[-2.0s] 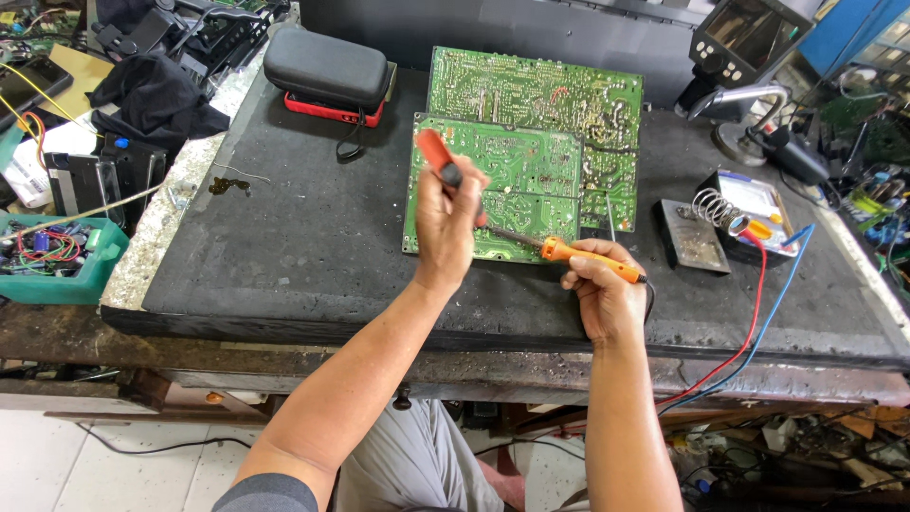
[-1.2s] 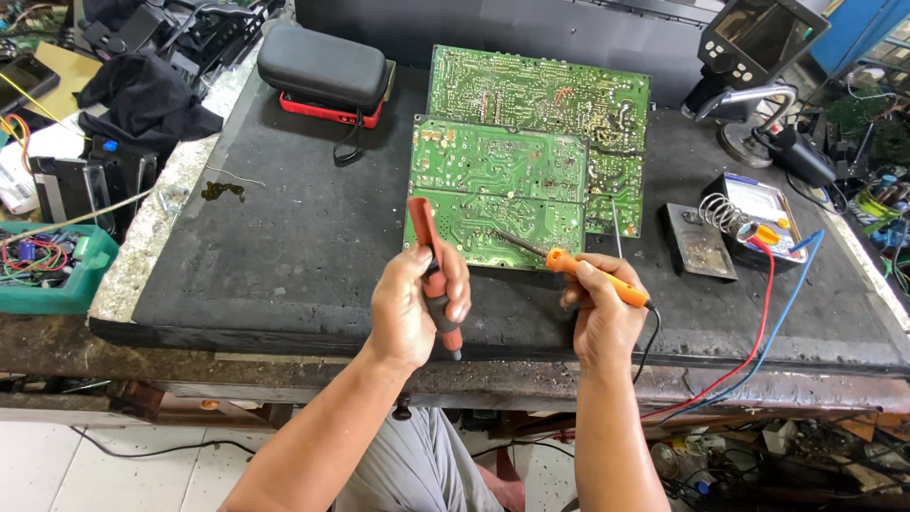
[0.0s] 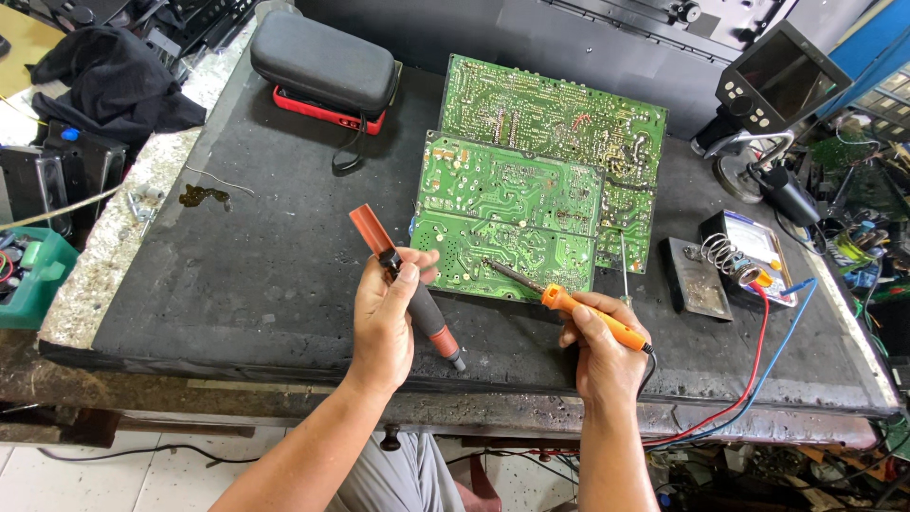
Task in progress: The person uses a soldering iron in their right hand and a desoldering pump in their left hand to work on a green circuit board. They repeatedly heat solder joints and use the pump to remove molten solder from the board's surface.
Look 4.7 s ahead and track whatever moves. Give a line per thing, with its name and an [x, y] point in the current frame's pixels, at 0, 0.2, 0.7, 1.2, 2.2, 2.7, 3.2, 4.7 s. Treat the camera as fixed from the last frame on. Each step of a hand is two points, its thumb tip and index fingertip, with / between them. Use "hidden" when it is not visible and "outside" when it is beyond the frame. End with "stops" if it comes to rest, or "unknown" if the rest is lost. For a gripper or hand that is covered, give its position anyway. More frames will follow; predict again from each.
red and black desoldering pump: [411, 289] [408, 291] [408, 292] [409, 292] [408, 291] [411, 293] [414, 296] [472, 225]
left hand: [412, 266]/[419, 255] [408, 270]/[414, 260] [411, 272]/[417, 262] [412, 267]/[413, 258] [415, 265]/[413, 261] [418, 266]/[420, 261] [423, 268]/[423, 264] [498, 225]/[489, 202]
right hand: [579, 307]/[581, 295] [578, 308]/[579, 296] [571, 321]/[579, 308] [562, 322]/[573, 306] [573, 306]/[577, 289] [570, 307]/[574, 291] [577, 304]/[579, 292] [581, 305]/[587, 292]

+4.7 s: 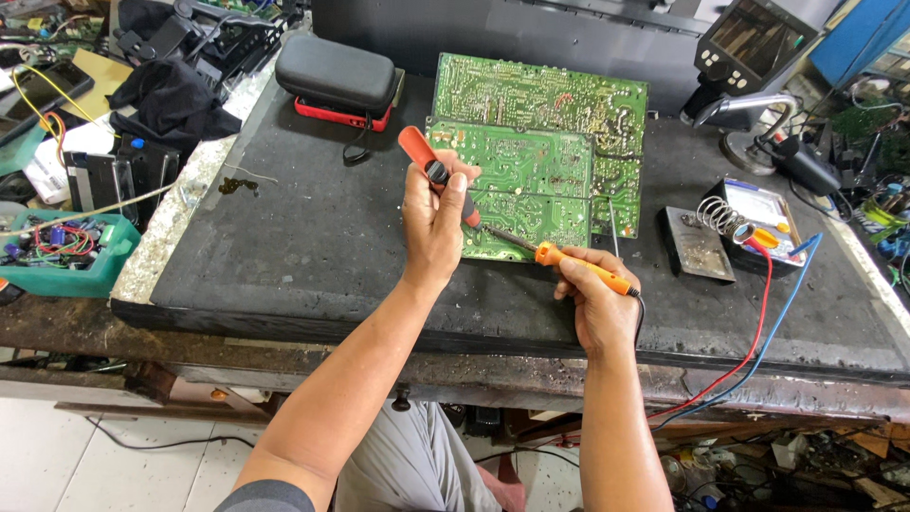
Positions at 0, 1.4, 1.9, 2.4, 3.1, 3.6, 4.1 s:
red and black desoldering pump: [442, 179] [441, 237] [448, 180] [457, 176] [455, 181] stops
left hand: [462, 175]/[457, 159] [438, 210]/[459, 233] [469, 179]/[467, 166] [477, 178]/[477, 163] [472, 184]/[474, 171] stops

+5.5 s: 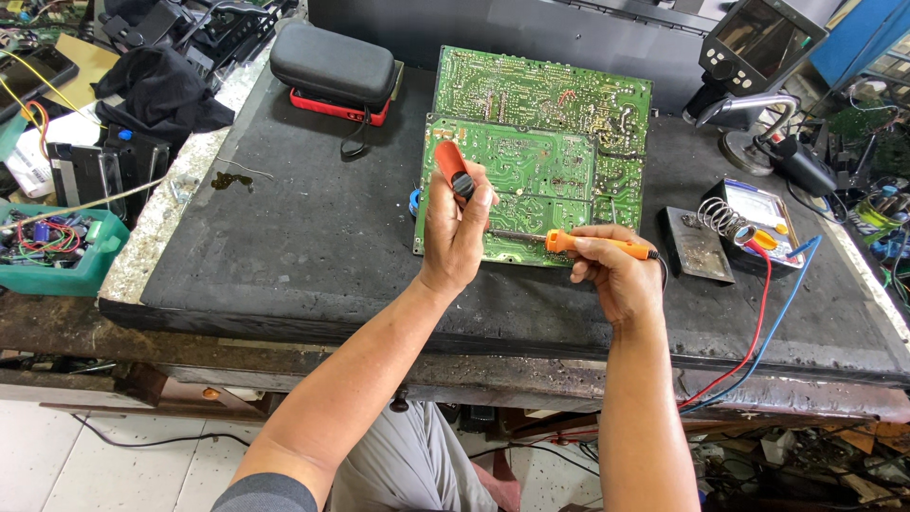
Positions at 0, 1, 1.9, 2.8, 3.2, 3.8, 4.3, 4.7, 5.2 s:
red and black desoldering pump: [464, 188] [468, 234] [492, 165] [495, 167] [494, 168] [491, 172] [500, 178] [504, 177] [481, 236]
orange-handled soldering iron: [570, 243] [606, 268] [589, 268] [589, 266] [590, 265] [590, 265] [590, 265] [605, 271] [593, 269]
left hand: [484, 192]/[484, 176] [469, 209]/[488, 216] [510, 167]/[513, 156] [513, 174]/[513, 163] [512, 176]/[513, 166] [510, 175]/[513, 166] [518, 183]/[521, 180] [525, 206]/[535, 191] [478, 198]/[501, 239]
right hand: [580, 243]/[578, 233] [614, 266]/[615, 259] [591, 265]/[598, 256] [590, 264]/[596, 254] [589, 264]/[595, 254] [590, 264]/[596, 254] [590, 265]/[595, 254] [610, 270]/[618, 262] [591, 268]/[601, 259]

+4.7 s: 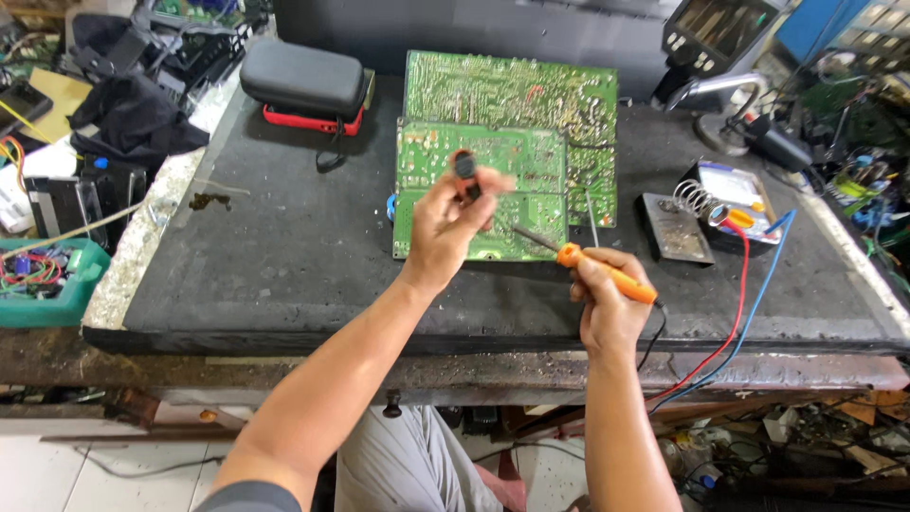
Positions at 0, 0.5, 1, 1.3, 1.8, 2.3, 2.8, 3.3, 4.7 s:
red and black desoldering pump: [468, 176] [450, 235] [443, 172] [447, 173] [450, 174] [450, 176] [447, 177] [447, 180] [442, 252]
orange-handled soldering iron: [582, 262] [569, 260] [562, 260] [560, 261] [552, 268] [546, 274] [555, 265] [558, 262] [572, 256]
left hand: [490, 203]/[499, 188] [444, 198]/[469, 237] [463, 173]/[459, 160] [465, 171]/[463, 158] [470, 174]/[468, 162] [470, 177]/[468, 166] [468, 179]/[466, 168] [469, 181]/[467, 171] [397, 204]/[459, 257]
right hand: [585, 260]/[593, 252] [567, 260]/[577, 251] [560, 262]/[569, 250] [556, 262]/[566, 250] [548, 272]/[562, 258] [541, 277]/[553, 263] [551, 267]/[562, 255] [556, 261]/[566, 251] [573, 253]/[581, 246]

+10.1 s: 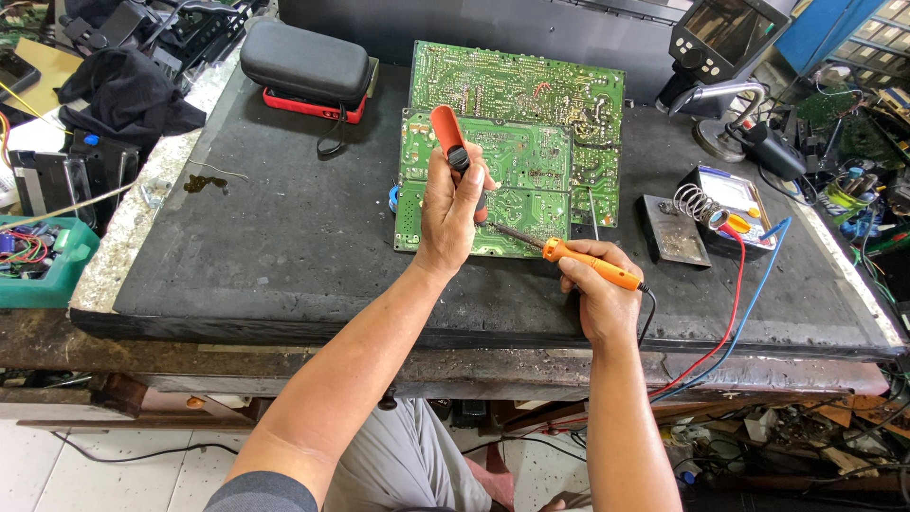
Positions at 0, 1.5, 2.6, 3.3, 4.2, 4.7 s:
red and black desoldering pump: [459, 164] [454, 162] [464, 282] [473, 151] [470, 167] [468, 167]
left hand: [475, 171]/[481, 157] [468, 166]/[470, 153] [460, 242]/[484, 291] [487, 147]/[490, 131] [487, 169]/[486, 159] [486, 168]/[483, 159]
right hand: [563, 260]/[573, 245] [562, 261]/[573, 246] [582, 250]/[587, 244] [584, 251]/[590, 247] [571, 258]/[581, 250] [576, 255]/[582, 248]

